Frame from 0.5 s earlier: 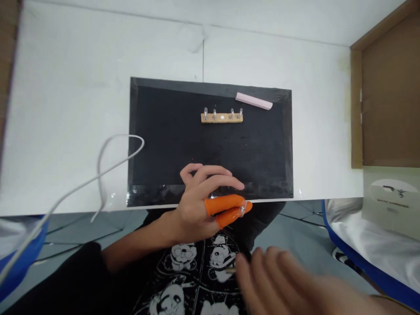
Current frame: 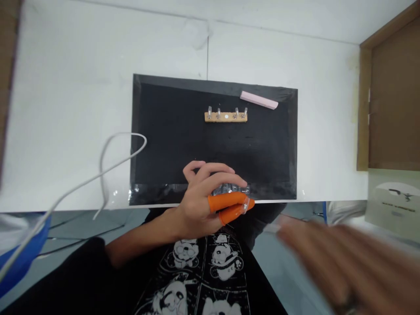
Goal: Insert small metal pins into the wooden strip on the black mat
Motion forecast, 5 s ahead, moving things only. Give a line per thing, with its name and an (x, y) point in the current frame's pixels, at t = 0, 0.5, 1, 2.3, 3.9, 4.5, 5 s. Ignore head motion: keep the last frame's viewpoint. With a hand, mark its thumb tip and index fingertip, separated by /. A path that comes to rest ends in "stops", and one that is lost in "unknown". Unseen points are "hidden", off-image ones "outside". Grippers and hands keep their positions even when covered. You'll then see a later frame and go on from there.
small shiny pin piece: (246, 205) (245, 204) (247, 208) (230, 116) stops
thin flat metal tool: (272, 228) (271, 216) (236, 268) (180, 195) hidden hidden hidden
left hand: (244, 200)/(240, 204) (243, 200)/(241, 203) (246, 200)/(243, 204) (227, 115)/(225, 117) (226, 115)/(228, 116) (227, 115)/(226, 115) (228, 122)/(229, 111)
right hand: (288, 269)/(283, 238) (269, 276)/(264, 239) (283, 267)/(257, 251) (186, 192)/(187, 196) (130, 205)/(138, 212) unknown

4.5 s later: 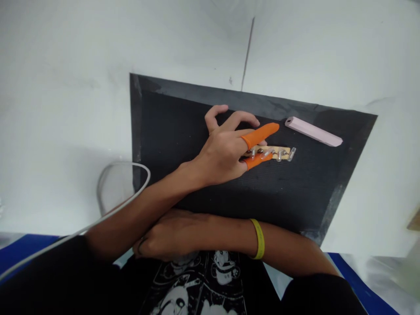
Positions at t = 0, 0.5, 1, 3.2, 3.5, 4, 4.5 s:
small shiny pin piece: (280, 155) (280, 155) (280, 155) (273, 203) (272, 202) (271, 199) hidden
thin flat metal tool: hidden hidden (136, 252) (141, 243) (143, 240) (147, 236) (153, 231)
left hand: (264, 151)/(263, 149) (262, 158)/(267, 145) (262, 168)/(272, 140) (269, 201)/(267, 196) (267, 200)/(264, 193) stops

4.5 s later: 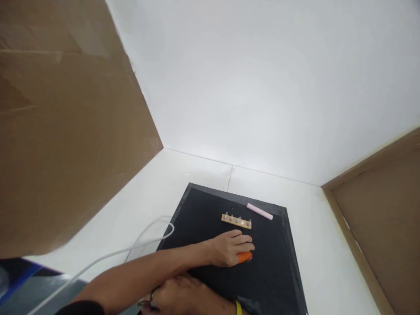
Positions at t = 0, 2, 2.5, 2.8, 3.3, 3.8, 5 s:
small shiny pin piece: hidden hidden (222, 242) (218, 249) (221, 266) (217, 272) (216, 282)
thin flat metal tool: (142, 303) hidden outside outside (209, 299) (237, 309) (220, 306)
left hand: (248, 258)/(246, 255) (249, 251)/(251, 249) (222, 243)/(224, 241) (221, 255)/(222, 249) (221, 270)/(224, 262) (216, 266)/(218, 267) (215, 273)/(219, 272)

